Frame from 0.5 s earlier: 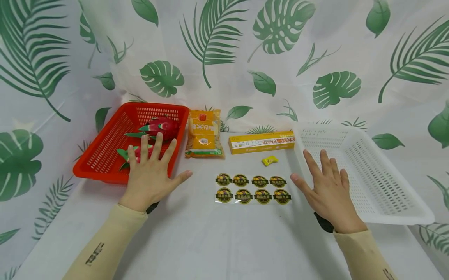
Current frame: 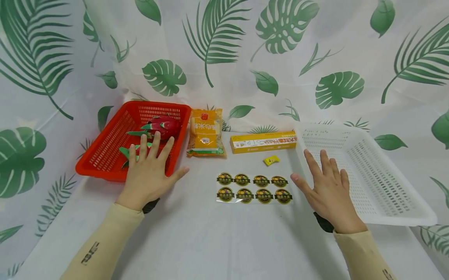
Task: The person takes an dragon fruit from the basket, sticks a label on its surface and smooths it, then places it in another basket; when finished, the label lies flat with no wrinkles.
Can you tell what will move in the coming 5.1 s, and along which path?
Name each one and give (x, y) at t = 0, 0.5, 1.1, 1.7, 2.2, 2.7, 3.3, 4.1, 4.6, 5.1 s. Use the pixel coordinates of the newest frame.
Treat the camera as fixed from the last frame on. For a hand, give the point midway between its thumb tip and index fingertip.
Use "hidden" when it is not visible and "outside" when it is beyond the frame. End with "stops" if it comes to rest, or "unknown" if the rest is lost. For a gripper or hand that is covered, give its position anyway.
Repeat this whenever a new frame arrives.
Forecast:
left hand: (187, 153) (164, 158) (149, 179) (146, 176) stops
right hand: (307, 163) (302, 161) (291, 157) (274, 148) (217, 143) (169, 150) (155, 155) (155, 160) (156, 155) (161, 147)

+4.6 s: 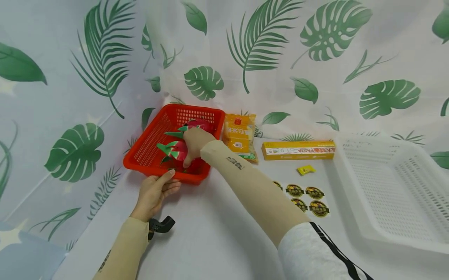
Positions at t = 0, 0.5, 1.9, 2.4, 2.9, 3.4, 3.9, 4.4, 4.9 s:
red dragon fruit with green tips: (182, 152) (186, 145) (275, 240) (286, 254) (287, 254) stops
left hand: (184, 172) (184, 173) (186, 174) (185, 174) (193, 180) (238, 197) (260, 184) stops
right hand: (192, 155) (197, 147) (289, 244) (298, 257) (298, 251) (308, 233) (310, 227) (296, 200) (268, 179)

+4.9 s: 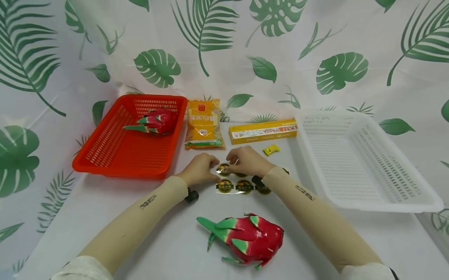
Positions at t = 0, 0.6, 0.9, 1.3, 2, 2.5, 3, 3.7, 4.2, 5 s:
round gold and black label: (223, 169) (224, 169) (225, 168) (225, 167) (225, 167) (231, 163) (235, 169) (252, 189) (267, 235) (268, 243)
left hand: (227, 172) (226, 171) (227, 172) (226, 171) (225, 170) (226, 167) (237, 169) (252, 192) (262, 235) (262, 244)
right hand: (234, 165) (232, 165) (233, 165) (234, 164) (235, 163) (241, 159) (243, 166) (266, 190) (283, 233) (285, 244)

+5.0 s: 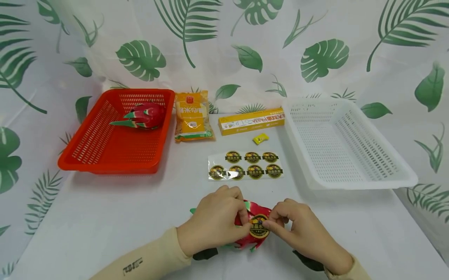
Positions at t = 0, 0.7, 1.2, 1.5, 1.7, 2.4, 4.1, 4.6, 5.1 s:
red dragon fruit with green tips: (247, 225) (248, 225) (248, 224) (248, 225) (248, 225) (250, 224) (249, 225) (254, 204) (272, 169)
round gold and black label: (259, 226) (260, 224) (259, 224) (259, 225) (259, 225) (260, 221) (260, 225) (266, 201) (283, 166)
left hand: (253, 228) (255, 232) (253, 225) (254, 223) (254, 221) (258, 228) (257, 221) (264, 201) (280, 166)
right hand: (274, 226) (277, 231) (277, 222) (277, 220) (277, 222) (280, 228) (380, 186) stops

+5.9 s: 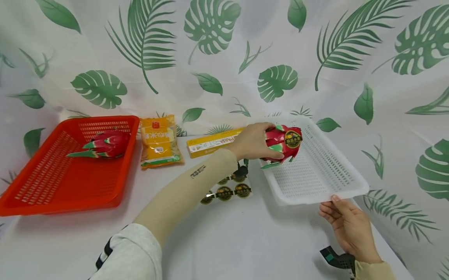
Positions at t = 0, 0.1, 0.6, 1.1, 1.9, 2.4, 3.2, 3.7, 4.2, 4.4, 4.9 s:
red dragon fruit with green tips: (281, 143) (287, 139) (303, 138) (297, 151) stops
round gold and black label: (293, 138) (298, 135) (314, 133) (308, 147) (307, 142) (308, 145) stops
left hand: (286, 140) (291, 137) (307, 136) (304, 148) (302, 145) (312, 131) (253, 158) (199, 182) (119, 207) (98, 204) (93, 201)
right hand: (336, 197) (335, 197) (336, 198) (337, 198) (337, 199) (337, 195) (322, 201) (281, 210) (237, 197) (215, 185) (158, 150)

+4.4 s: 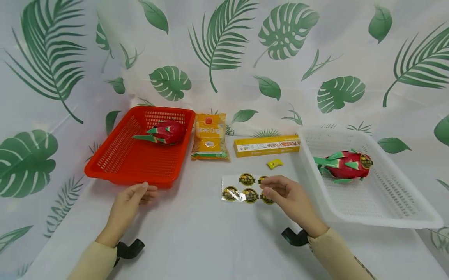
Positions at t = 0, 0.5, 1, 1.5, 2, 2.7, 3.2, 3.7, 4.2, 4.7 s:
red dragon fruit with green tips: (169, 133) (169, 133) (169, 133) (167, 132) (164, 134) (164, 136) (160, 128) (163, 122) (182, 120) (213, 137)
right hand: (268, 186) (214, 145) (181, 122) (175, 127) (172, 133) (171, 134) (168, 126) (173, 121) (191, 119) (221, 136)

